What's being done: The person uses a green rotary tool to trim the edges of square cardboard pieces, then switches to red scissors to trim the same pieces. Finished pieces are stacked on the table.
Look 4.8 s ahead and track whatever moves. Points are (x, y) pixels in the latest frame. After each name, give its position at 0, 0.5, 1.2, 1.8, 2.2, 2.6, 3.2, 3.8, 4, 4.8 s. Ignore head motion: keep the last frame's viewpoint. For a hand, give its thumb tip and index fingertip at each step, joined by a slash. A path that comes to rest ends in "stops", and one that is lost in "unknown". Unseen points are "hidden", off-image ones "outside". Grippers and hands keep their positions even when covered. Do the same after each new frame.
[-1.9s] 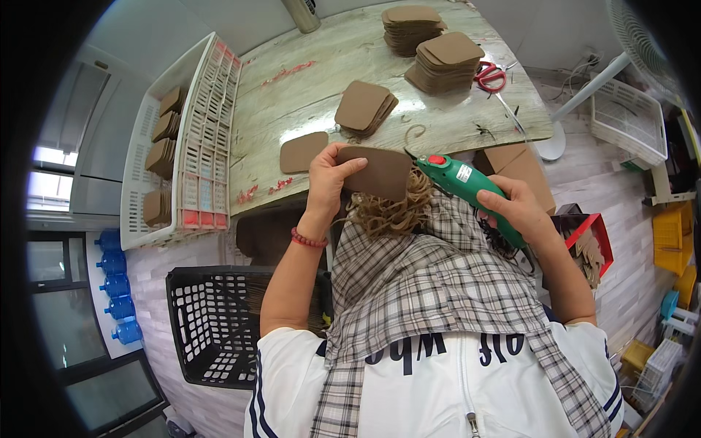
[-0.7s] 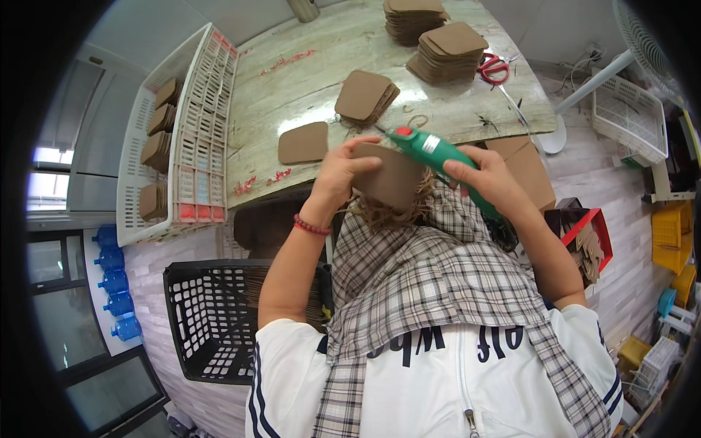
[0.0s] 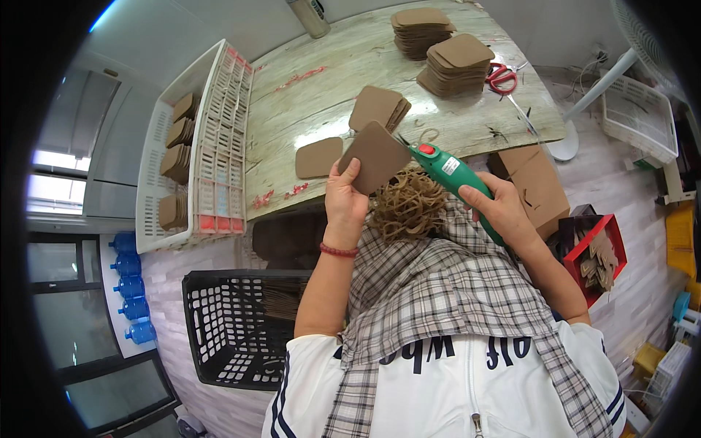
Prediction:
green electric cutter: (455, 177) (474, 177) (483, 185) (485, 190) (485, 182) (470, 175) (464, 168) (478, 153) (485, 157) (484, 185)
brown cardboard square: (373, 158) (325, 153) stops
brown cardboard square: (376, 107) (376, 107) (376, 107) (376, 107) (376, 107) (378, 111) (374, 113) (410, 130) (412, 136) (408, 164)
tangle of brown trimmings: (409, 205) (409, 205) (409, 205) (414, 200) (423, 203) stops
left hand: (353, 159)/(351, 150) (304, 146)/(295, 130) (317, 137)/(321, 136) (398, 190)/(392, 166) (364, 123)/(348, 117) (373, 121)/(353, 116) (378, 124)/(368, 112) (415, 144)/(405, 126) (413, 151)/(404, 133) (396, 175)/(399, 155)
right hand: (463, 190)/(461, 188) (480, 189)/(480, 189) (487, 195)/(484, 195) (490, 201)/(488, 201) (488, 192)/(487, 194) (475, 188)/(475, 188) (472, 181)/(468, 182) (487, 167)/(480, 171) (494, 170)/(486, 175) (494, 202)/(493, 191)

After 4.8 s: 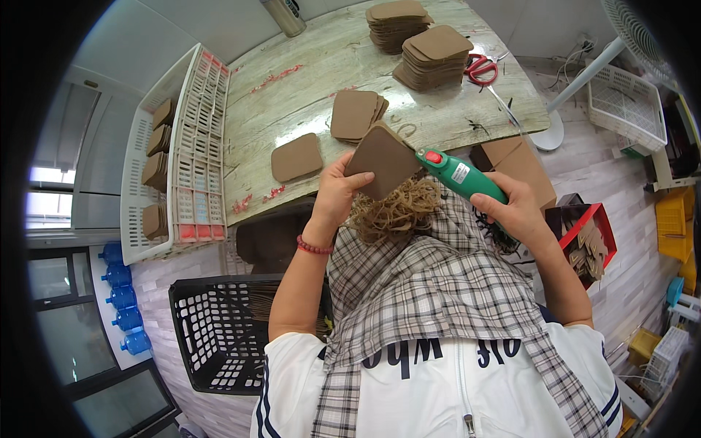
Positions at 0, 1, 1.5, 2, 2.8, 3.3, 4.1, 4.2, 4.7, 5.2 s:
green electric cutter: (463, 181) (451, 188) (436, 191) (436, 172) (448, 172) (446, 168) (463, 153) (465, 156) (463, 182) (457, 179)
brown cardboard square: (382, 162) (359, 183) (376, 200) (290, 161) stops
brown cardboard square: (354, 113) (354, 113) (354, 113) (354, 113) (350, 106) (358, 112) (385, 136) (384, 139) (383, 161) (386, 181)
left hand: (372, 174)/(374, 153) (348, 170)/(346, 161) (370, 189)/(371, 178) (285, 158)/(278, 146) (355, 121)/(341, 113) (361, 123)/(357, 112) (388, 153)/(380, 135) (383, 154)/(378, 138) (375, 173)/(376, 152) (373, 188)/(378, 170)
right hand: (474, 198)/(473, 186) (463, 200)/(461, 200) (448, 202)/(450, 203) (445, 182)/(445, 188) (454, 184)/(452, 185) (453, 185)/(451, 183) (473, 168)/(465, 169) (476, 173)/(469, 173) (473, 198)/(471, 189) (466, 192)/(462, 192)

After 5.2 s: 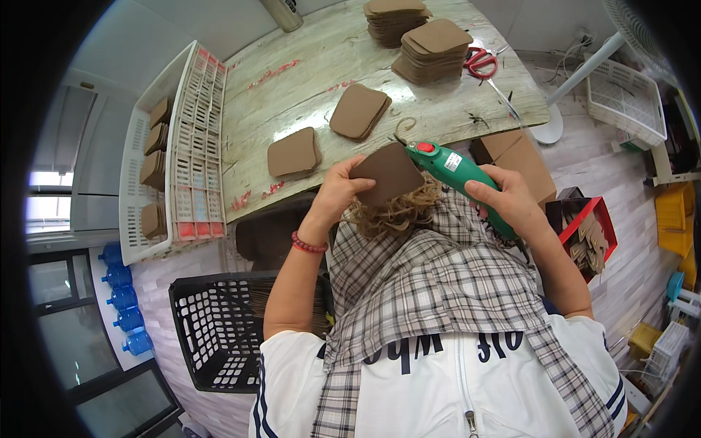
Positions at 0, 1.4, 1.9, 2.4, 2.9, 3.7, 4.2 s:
green electric cutter: (458, 172) (426, 182) (452, 173) (457, 166) (460, 156) (469, 135) (478, 169)
brown cardboard square: (387, 174) (380, 206) (292, 147) stops
brown cardboard square: (357, 111) (357, 111) (357, 111) (364, 104) (364, 97) (402, 120) (388, 136)
left hand: (373, 182)/(377, 164) (381, 189)/(380, 172) (293, 135)/(275, 122) (363, 120)/(346, 118) (365, 109)/(357, 100) (405, 135)/(395, 119) (378, 149)/(376, 127)
right hand: (468, 185)/(463, 185) (437, 193)/(437, 194) (460, 184)/(457, 188) (464, 178)/(462, 182) (464, 173)/(460, 170) (476, 151)/(468, 152) (490, 183)/(483, 179)

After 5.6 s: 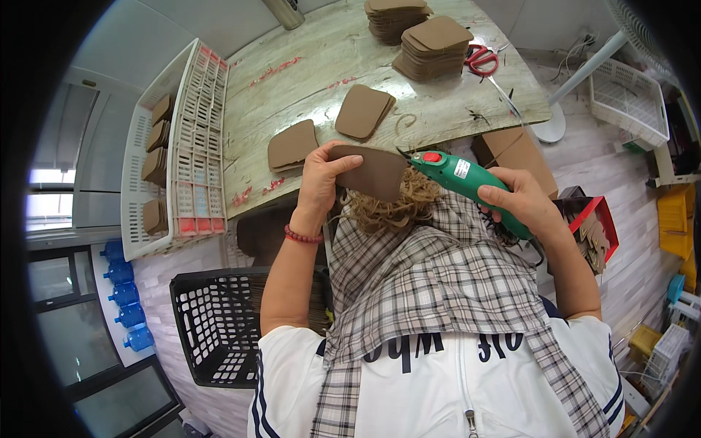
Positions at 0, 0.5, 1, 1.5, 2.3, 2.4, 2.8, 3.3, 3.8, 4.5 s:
green electric cutter: (466, 178) (458, 185) (441, 179) (445, 164) (457, 171) (457, 169) (458, 156) (464, 147) (478, 146) (467, 167)
brown cardboard square: (368, 172) (382, 187) (387, 198) (286, 145) stops
brown cardboard square: (361, 111) (361, 111) (361, 111) (361, 111) (367, 112) (361, 109) (358, 100) (390, 111) (396, 127) (402, 163)
left hand: (359, 158)/(356, 149) (376, 174)/(374, 164) (384, 186)/(384, 175) (275, 141)/(276, 134) (372, 124)/(350, 118) (367, 120)/(350, 119) (370, 112)/(355, 98) (400, 124)/(386, 107) (398, 141)/(391, 119) (392, 175)/(398, 153)
right hand: (481, 190)/(475, 191) (472, 198)/(471, 197) (453, 192)/(451, 191) (456, 176)/(454, 180) (464, 183)/(463, 187) (464, 181)/(463, 183) (464, 171)/(460, 172) (471, 162)/(465, 164) (490, 160)/(482, 163) (476, 182)/(474, 178)

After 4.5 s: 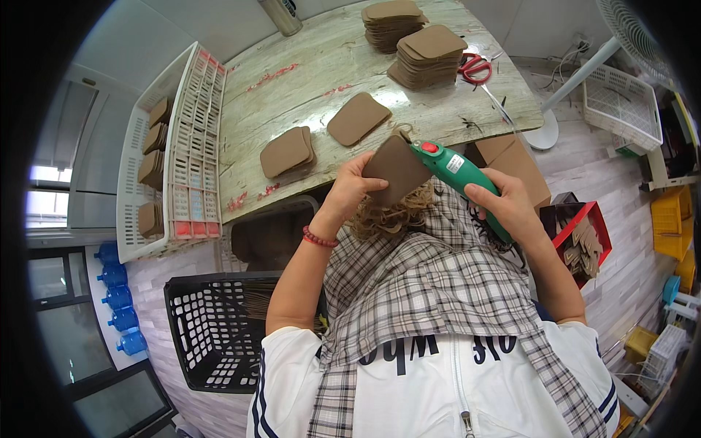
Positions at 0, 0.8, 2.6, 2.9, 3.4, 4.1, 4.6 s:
green electric cutter: (459, 174) (454, 189) (457, 175) (455, 173) (448, 156) (461, 137) (476, 161)
brown cardboard square: (395, 170) (364, 181) (285, 149) stops
brown cardboard square: (357, 118) (357, 118) (357, 118) (364, 118) (347, 103) (397, 120) (393, 136)
left hand: (386, 182)/(391, 160) (355, 168)/(353, 160) (358, 132)/(337, 116) (363, 139)/(344, 133) (360, 115)/(347, 104) (404, 139)/(395, 122) (380, 152)/(379, 131)
right hand: (468, 188)/(466, 185) (466, 199)/(464, 202) (464, 188)/(463, 192) (463, 185)/(462, 189) (456, 170)/(451, 171) (470, 150)/(462, 154) (487, 173)/(479, 176)

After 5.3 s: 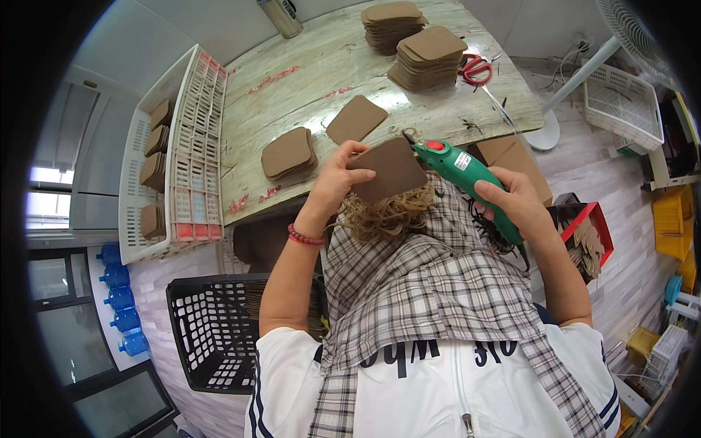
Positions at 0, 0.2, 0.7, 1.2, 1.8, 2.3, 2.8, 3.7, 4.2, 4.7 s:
green electric cutter: (466, 173) (464, 177) (457, 186) (448, 188) (452, 174) (457, 175) (454, 159) (461, 138) (476, 165) (462, 168)
brown cardboard square: (387, 170) (368, 167) (368, 177) (384, 194) (278, 148) (285, 151) stops
brown cardboard square: (356, 120) (356, 120) (356, 120) (356, 120) (356, 120) (366, 119) (362, 95) (399, 119) (392, 138) (395, 168)
left hand: (374, 172)/(372, 154) (357, 158)/(350, 151) (360, 164)/(358, 155) (382, 183)/(380, 171) (268, 144)/(263, 135) (354, 132)/(337, 119) (363, 110)/(356, 101) (405, 135)/(399, 121) (380, 152)/(381, 133) (382, 174)/(385, 157)
right hand: (478, 184)/(471, 185) (478, 186)/(470, 189) (469, 198)/(467, 200) (459, 202)/(457, 199) (463, 184)/(459, 187) (465, 185)/(463, 191) (460, 171)/(457, 175) (467, 153)/(461, 155) (487, 179)/(481, 178) (473, 181)/(469, 183)

